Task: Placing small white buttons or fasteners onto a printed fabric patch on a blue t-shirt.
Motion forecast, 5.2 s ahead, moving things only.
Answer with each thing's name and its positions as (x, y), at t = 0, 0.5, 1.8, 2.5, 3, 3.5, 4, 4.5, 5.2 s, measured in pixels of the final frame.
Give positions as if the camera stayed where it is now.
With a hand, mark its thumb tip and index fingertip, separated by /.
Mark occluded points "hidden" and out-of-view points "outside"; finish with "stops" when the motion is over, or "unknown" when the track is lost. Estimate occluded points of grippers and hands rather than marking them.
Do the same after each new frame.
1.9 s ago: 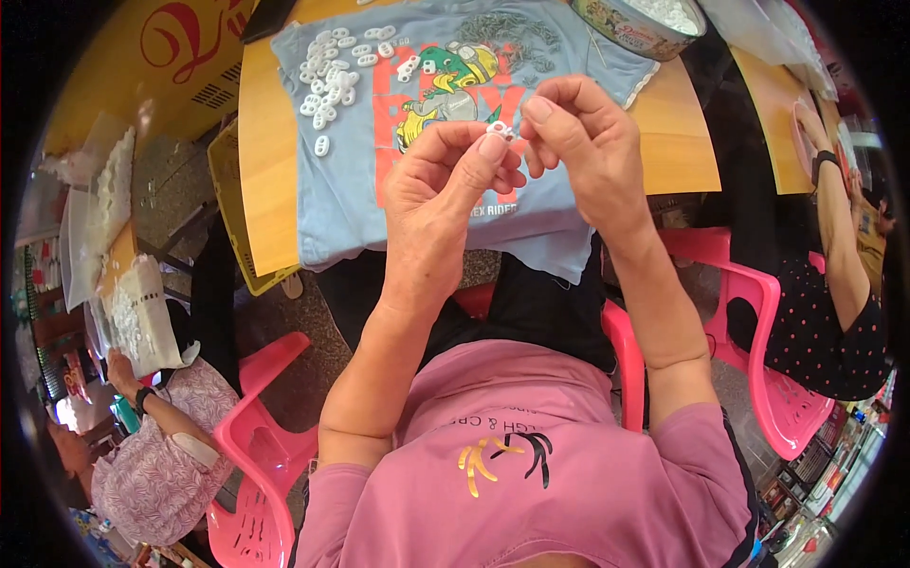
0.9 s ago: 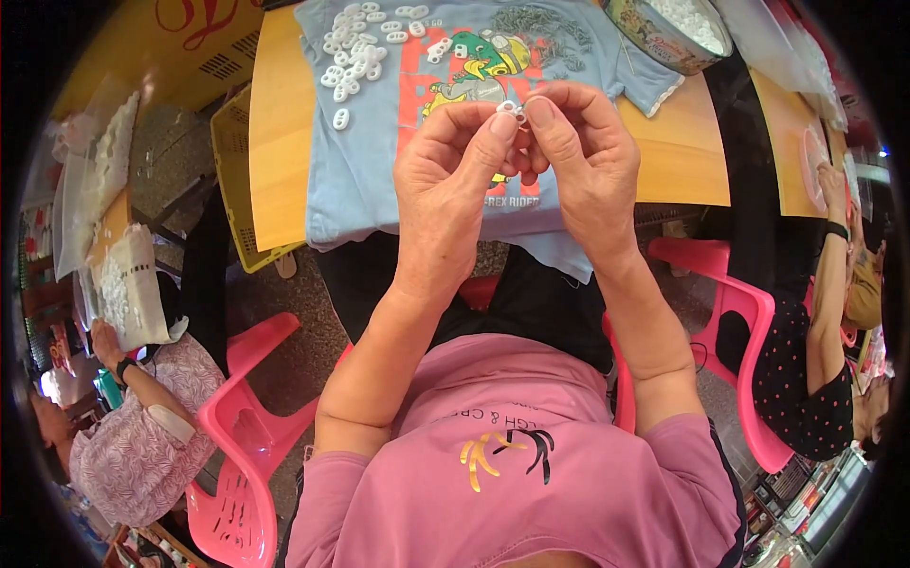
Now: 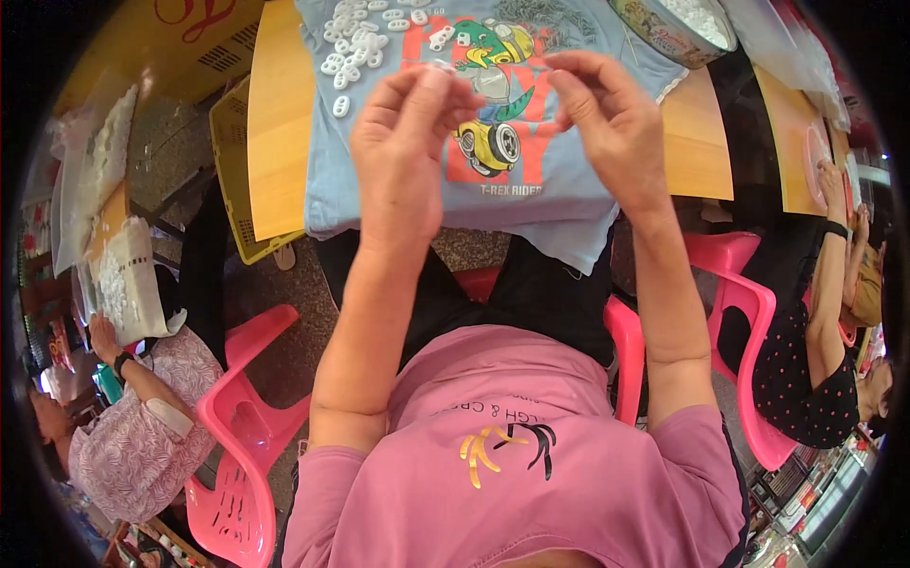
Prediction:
small white plastic insert: (442, 67) (427, 177) (442, 221) (467, 128) (485, 119) (487, 116) (486, 107) (482, 111) (469, 119)
small metal spring: hidden hidden hidden hidden (501, 123) (502, 120) (501, 113) (499, 127) (481, 125)
left hand: (437, 75)/(449, 75) (424, 186)/(427, 177) (434, 227)/(433, 219) (461, 138)/(466, 133) (483, 126)/(482, 124) (487, 128)/(483, 124) (489, 118)/(482, 117) (480, 117)/(483, 116) (469, 124)/(470, 126)
right hand: (556, 82)/(548, 66) (537, 161)/(531, 146) (528, 132)/(522, 117) (521, 95)/(505, 97) (521, 106)/(496, 110) (522, 98)/(502, 104) (514, 107)/(502, 100) (518, 117)/(507, 104) (505, 118)/(506, 111)

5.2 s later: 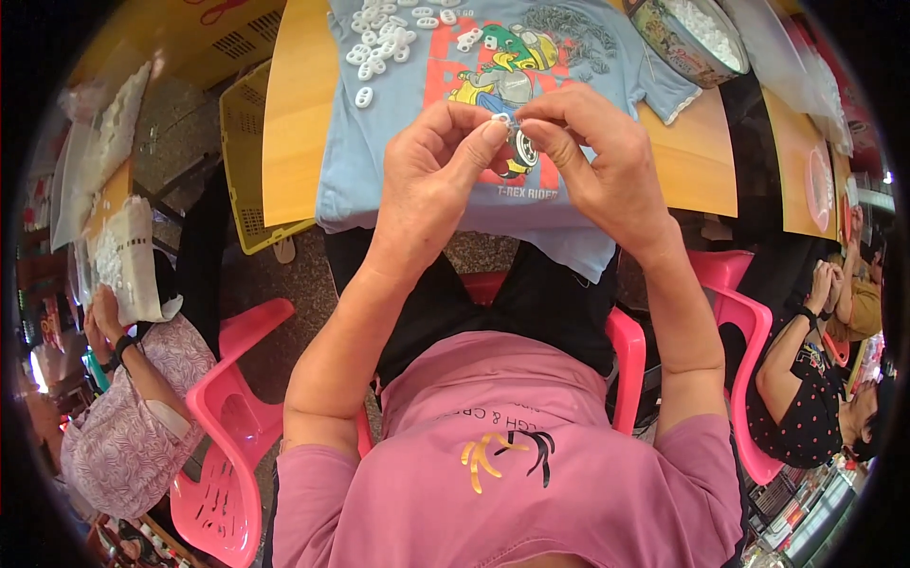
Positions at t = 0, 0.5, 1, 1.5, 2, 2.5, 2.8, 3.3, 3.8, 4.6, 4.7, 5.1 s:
small white plastic insert: (502, 121) (519, 145) (507, 139) (395, 135) (353, 160) (406, 110) (457, 99) (460, 96) (456, 101) (444, 151) (434, 156) (407, 156)
white oval plastic shell: (364, 97) (364, 97) (364, 97) (364, 97) (395, 90) (437, 84) (480, 82) (474, 81) (466, 88) (445, 146) (434, 153) (407, 152)
small metal spring: (513, 128) (530, 156) (519, 163) (411, 139) (364, 164) (420, 116) hidden hidden hidden hidden hidden hidden
left hand: (503, 125)/(501, 128) (520, 153)/(510, 157) (507, 151)/(498, 153) (398, 144)/(401, 143) (351, 167)/(359, 163) (402, 117)/(411, 116) (456, 107)/(461, 107) (459, 105)/(464, 105) (453, 111)/(456, 110) (448, 153)/(476, 133) (439, 165)/(476, 144) (395, 158)/(424, 128)
right hand: (537, 124)/(539, 116) (546, 148)/(555, 137) (527, 135)/(533, 134) (438, 90)/(434, 85) (383, 102)/(383, 91) (463, 80)/(447, 72) (506, 86)/(492, 68) (496, 91)/(491, 72) (487, 102)/(484, 83) (476, 148)/(469, 82) (467, 159)/(460, 86) (462, 160)/(446, 86)

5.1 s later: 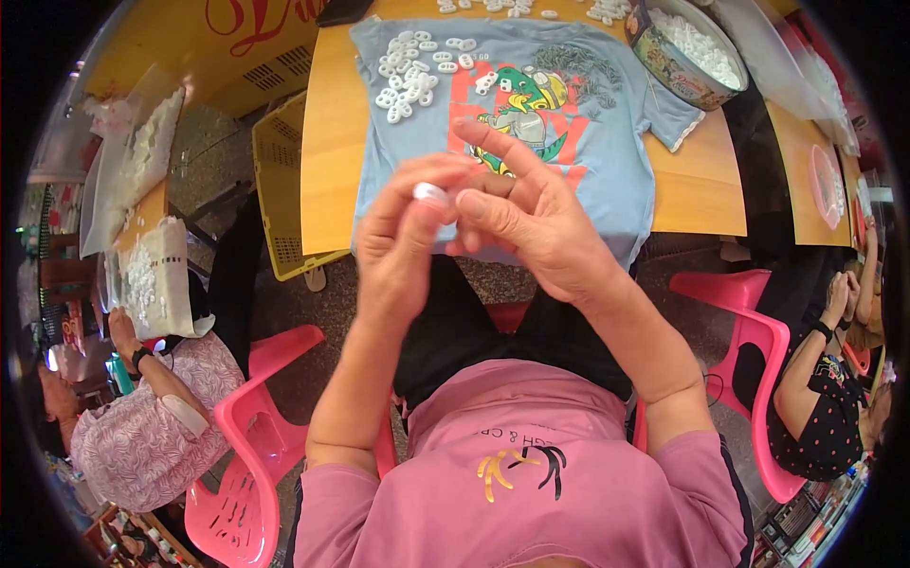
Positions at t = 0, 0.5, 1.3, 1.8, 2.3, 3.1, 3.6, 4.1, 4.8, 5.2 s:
small white plastic insert: (505, 84) (505, 84) (500, 135) (474, 216) (480, 225) (509, 184) (496, 192) (508, 188) (536, 176) (533, 175)
left hand: (419, 198)/(444, 170) (297, 163)/(270, 143) (499, 151)/(498, 142) (464, 219)/(466, 210) (474, 230)/(474, 218) (506, 188)/(508, 187) (490, 192)/(490, 189) (504, 190)/(505, 187) (535, 181)/(532, 173) (533, 182)/(529, 176)
right hand: (477, 199)/(462, 131) (542, 93)/(538, 84) (520, 136)/(504, 132) (586, 188)/(579, 174) (571, 188)/(564, 171) (595, 158)/(590, 144) (587, 181)/(586, 169) (598, 150)/(586, 131) (563, 171)/(546, 167) (555, 174)/(543, 170)

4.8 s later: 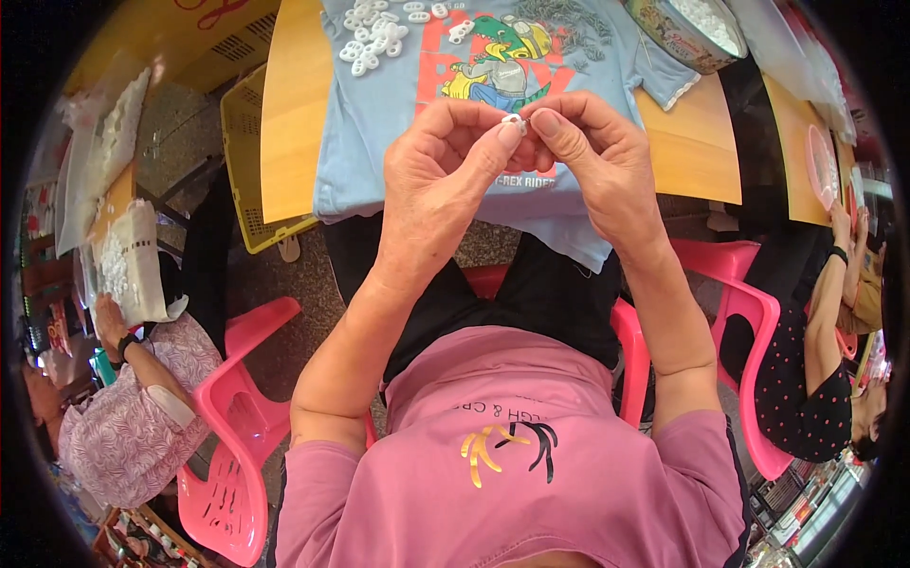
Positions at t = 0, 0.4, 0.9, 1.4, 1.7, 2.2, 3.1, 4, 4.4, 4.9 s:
small white plastic insert: (513, 124) (509, 123) (500, 117) (508, 128) (521, 146) (507, 137) (467, 116) (448, 111) (475, 118) (488, 115)
white oval plastic shell: (418, 17) (418, 17) (418, 17) (418, 17) (418, 17) (418, 17) (418, 17) (486, 63) (500, 86) (521, 88)
small metal spring: (525, 126) (521, 124) (519, 133) (519, 143) (530, 158) (517, 154) hidden (465, 116) (489, 112) hidden
left hand: (511, 128)/(508, 120) (508, 129)/(504, 124) (494, 117)/(499, 117) (506, 135)/(499, 138) (519, 157)/(510, 157) (508, 144)/(507, 151) (465, 119)/(471, 129) (448, 120)/(457, 113) (468, 125)/(482, 122) (482, 120)/(494, 118)
right hand: (544, 118)/(524, 115) (534, 121)/(521, 118) (530, 116)/(523, 113) (535, 133)/(540, 119) (539, 148)/(544, 132) (522, 141)/(532, 133) (460, 12)/(457, 10) (503, 62)/(491, 62) (511, 98)/(511, 80) (539, 91)/(523, 72)

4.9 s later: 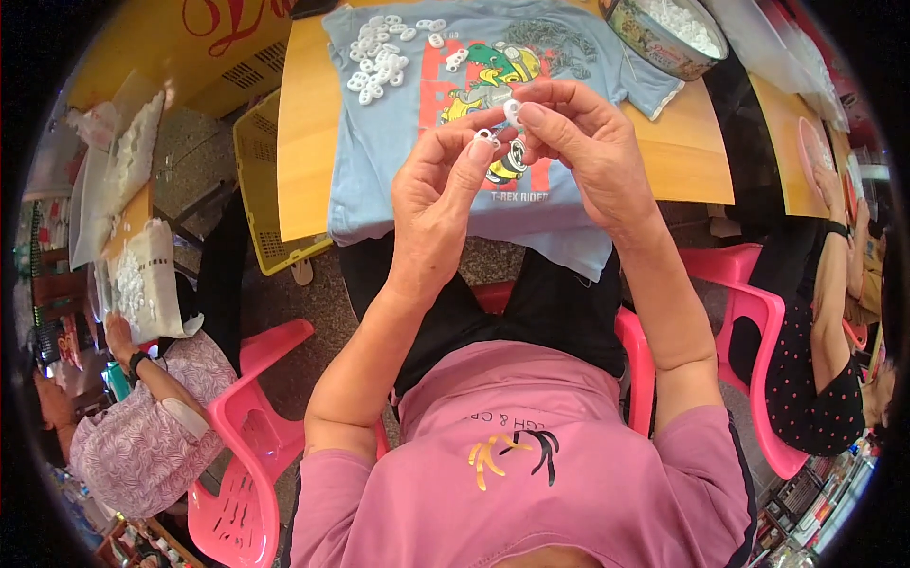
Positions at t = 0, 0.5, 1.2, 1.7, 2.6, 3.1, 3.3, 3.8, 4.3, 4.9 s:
small white plastic insert: (486, 138) (487, 139) (482, 138) (481, 140) (462, 164) (470, 148) (469, 149) (482, 137) (482, 141) (476, 143)
white oval plastic shell: (513, 112) (506, 121) (492, 130) (487, 135) (464, 161) (471, 146) (475, 141) (489, 132) (494, 140) (502, 129)
left hand: (481, 143)/(492, 141) (483, 143)/(489, 143) (483, 146)/(486, 145) (484, 147)/(486, 151) (463, 173)/(505, 151) (468, 148)/(510, 132) (447, 138)/(482, 104) (477, 145)/(478, 143) (483, 151)/(480, 154) (476, 148)/(482, 151)
right hand: (530, 114)/(516, 96) (524, 122)/(510, 105) (509, 136)/(498, 114) (503, 144)/(493, 123) (493, 162)/(478, 88) (494, 147)/(481, 89) (499, 140)/(492, 87) (507, 141)/(491, 116) (507, 145)/(492, 118) (523, 133)/(503, 113)

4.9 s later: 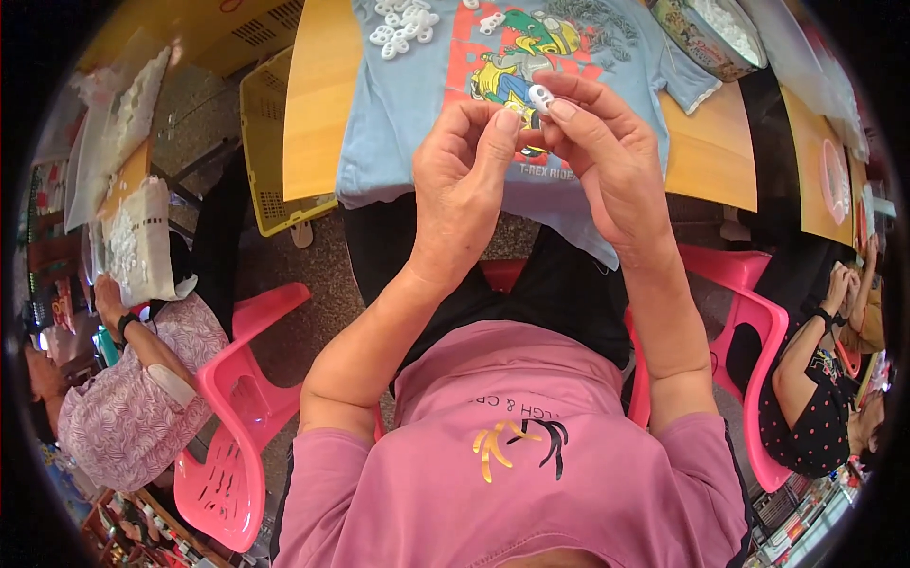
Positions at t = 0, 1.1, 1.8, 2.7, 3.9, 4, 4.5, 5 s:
small white plastic insert: (512, 109) (508, 110) (510, 113) (511, 109) (508, 142) (508, 130) (513, 120) (512, 106)
white oval plastic shell: (542, 98) (536, 101) (523, 106) (518, 106) (512, 140) (510, 127) (516, 117) (525, 102)
left hand: (512, 114)/(516, 119) (511, 115)/(510, 123) (509, 118)/(512, 126) (506, 113)/(508, 119) (508, 151)/(551, 141) (508, 140)/(554, 131) (493, 101)/(549, 83) (509, 119)/(503, 105)
right hand: (564, 105)/(542, 82) (552, 112)/(536, 83) (537, 122)/(525, 90) (533, 120)/(521, 94) (538, 151)/(524, 63) (535, 140)/(525, 61) (535, 132)/(542, 53) (540, 118)/(530, 83)

